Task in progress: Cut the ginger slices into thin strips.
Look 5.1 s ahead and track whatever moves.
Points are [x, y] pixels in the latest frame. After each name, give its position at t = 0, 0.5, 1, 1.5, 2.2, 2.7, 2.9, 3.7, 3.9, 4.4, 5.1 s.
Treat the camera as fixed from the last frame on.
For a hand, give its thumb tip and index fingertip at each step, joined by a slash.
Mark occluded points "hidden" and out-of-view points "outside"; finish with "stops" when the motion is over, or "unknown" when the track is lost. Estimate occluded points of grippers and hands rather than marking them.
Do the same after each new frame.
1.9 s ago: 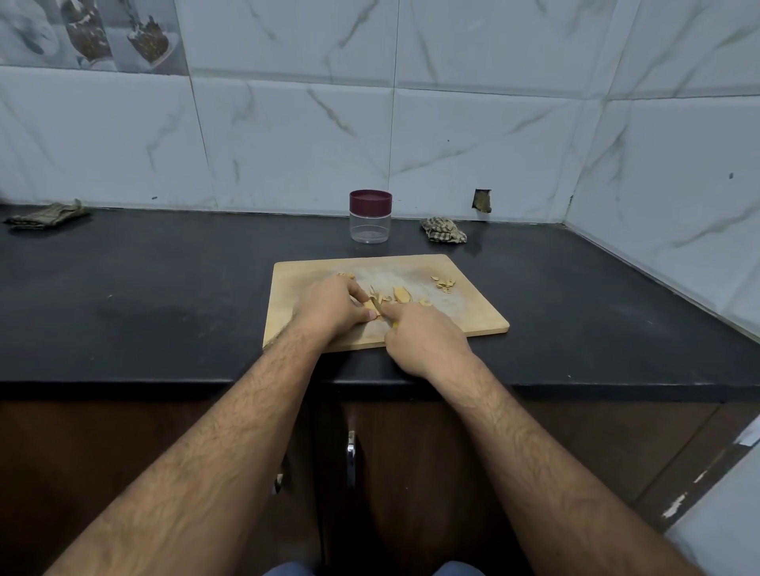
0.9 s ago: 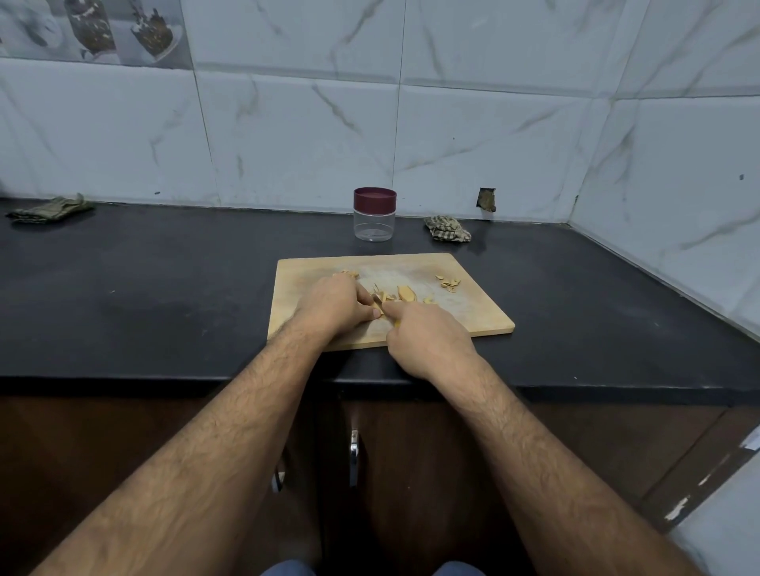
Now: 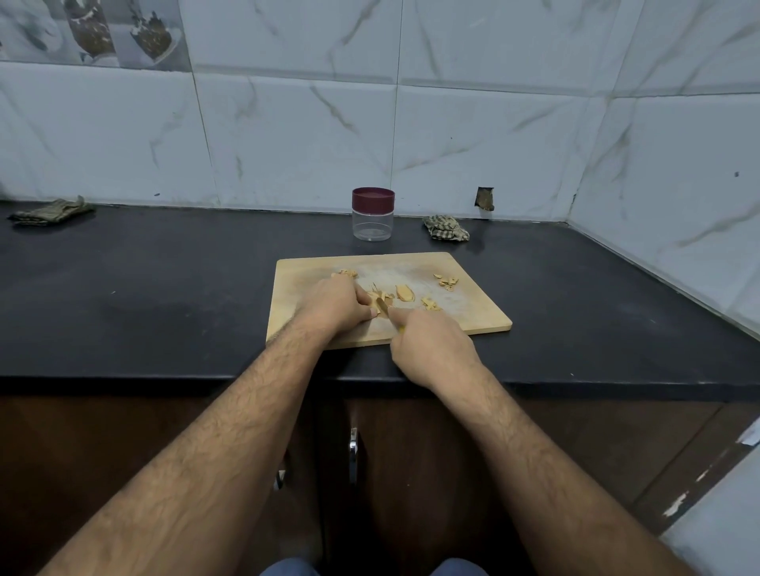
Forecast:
right hand: [405, 333]/[385, 302] [397, 326]/[375, 299] [410, 341]/[385, 309] [407, 331]/[390, 298] [396, 329]/[376, 300] [399, 329]/[380, 297] [395, 328]/[373, 299] [405, 334]/[383, 298] [395, 331]/[377, 300] [388, 327]/[367, 302] [398, 332]/[378, 298]

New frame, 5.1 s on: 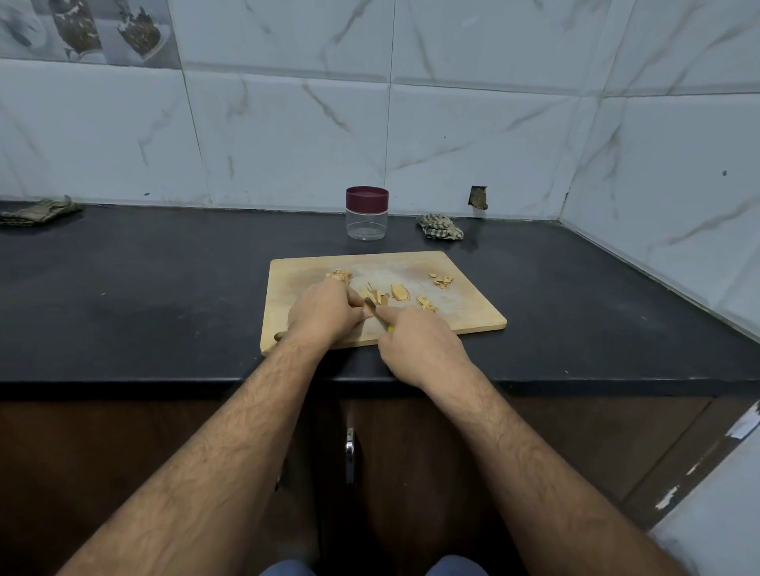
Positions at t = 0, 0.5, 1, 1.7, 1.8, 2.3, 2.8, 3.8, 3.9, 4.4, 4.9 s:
right hand: [394, 332]/[373, 298] [386, 329]/[371, 298] [394, 340]/[371, 309] [391, 328]/[373, 299] [389, 329]/[370, 301] [385, 329]/[370, 297] [390, 331]/[371, 297] [389, 329]/[371, 296] [387, 329]/[370, 297] [387, 325]/[365, 298] [406, 343]/[381, 313]

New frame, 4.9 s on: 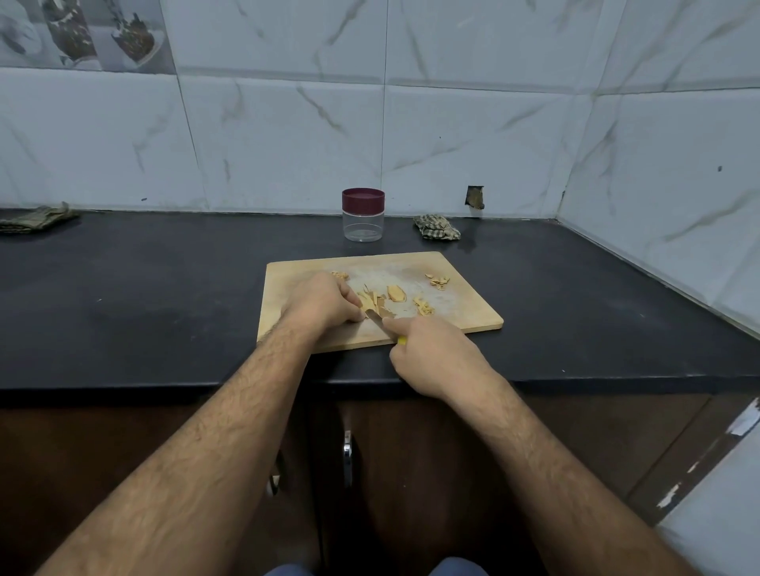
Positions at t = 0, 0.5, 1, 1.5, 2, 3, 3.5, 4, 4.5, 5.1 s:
small knife with yellow handle: [378, 319] [387, 318] [369, 310] [365, 308] [365, 309] [378, 316] [395, 326] [358, 315] [361, 297] [383, 309]
left hand: [361, 315]/[360, 309] [361, 316]/[357, 307] [361, 315]/[360, 311] [360, 312]/[359, 309] [356, 309]/[356, 308] [358, 310]/[357, 310] [353, 304]/[359, 308] [330, 286]/[341, 293] [325, 280]/[326, 305] [324, 280]/[326, 304]
right hand: [402, 344]/[377, 314] [399, 334]/[383, 311] [384, 333]/[368, 302] [386, 331]/[366, 299] [386, 330]/[367, 308] [404, 338]/[375, 312] [414, 339]/[393, 318] [377, 336]/[355, 305] [370, 319]/[362, 308] [389, 344]/[378, 317]

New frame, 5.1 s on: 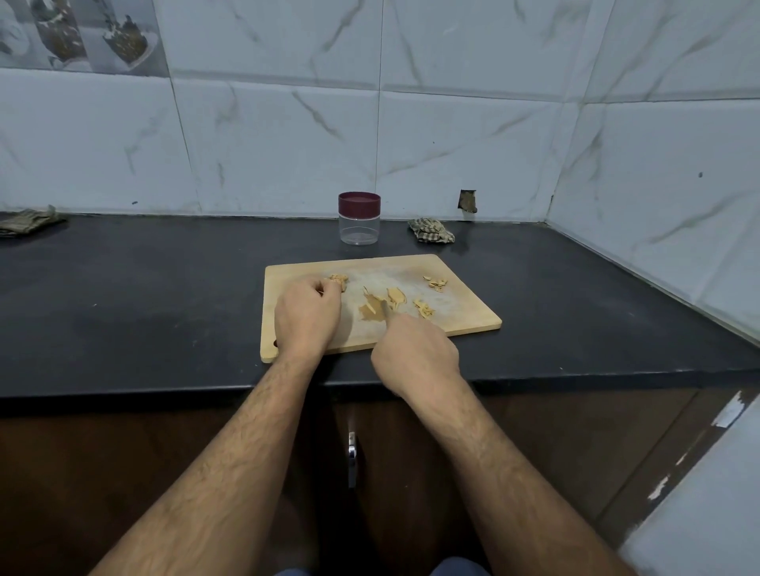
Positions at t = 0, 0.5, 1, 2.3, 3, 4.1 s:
small knife with yellow handle: [386, 311] [400, 311] [425, 311] [388, 312] [401, 309] [387, 309]
oval ginger slice: [395, 296] [395, 296] [395, 296] [354, 295] [359, 305] [359, 304]
bunch of thin ginger strips: [375, 304] [390, 308] [422, 290] stops
left hand: [326, 283]/[328, 307] [328, 287]/[336, 302] [376, 277]/[379, 275] [348, 286]/[350, 283] [354, 291]/[355, 290] [354, 293]/[353, 293]
right hand: [394, 345]/[381, 319] [411, 331]/[396, 310] [441, 330]/[423, 301] [407, 328]/[387, 301] [424, 327]/[397, 295] [405, 324]/[394, 318]

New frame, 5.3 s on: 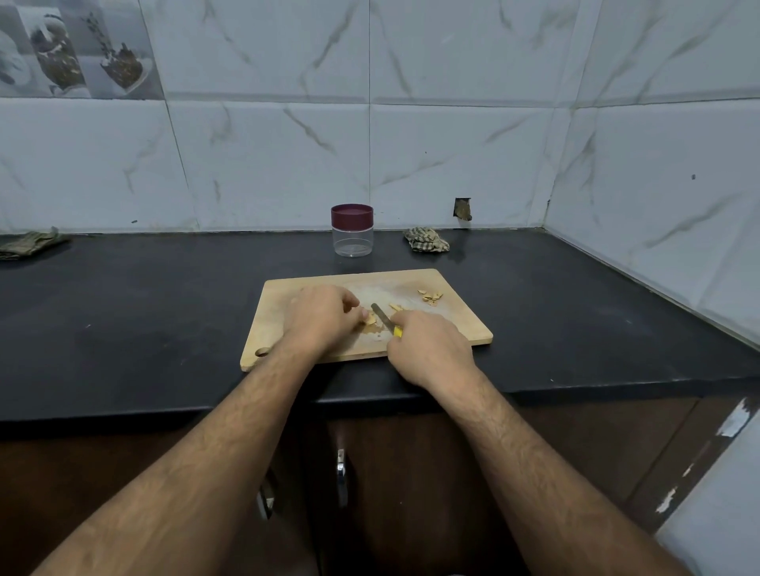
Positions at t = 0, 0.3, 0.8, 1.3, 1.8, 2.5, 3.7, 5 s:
right hand: [403, 336]/[388, 322] [400, 340]/[388, 328] [394, 339]/[378, 321] [393, 338]/[373, 315] [390, 337]/[374, 321] [395, 356]/[380, 335] [399, 365]/[380, 349] [394, 365]/[377, 345]

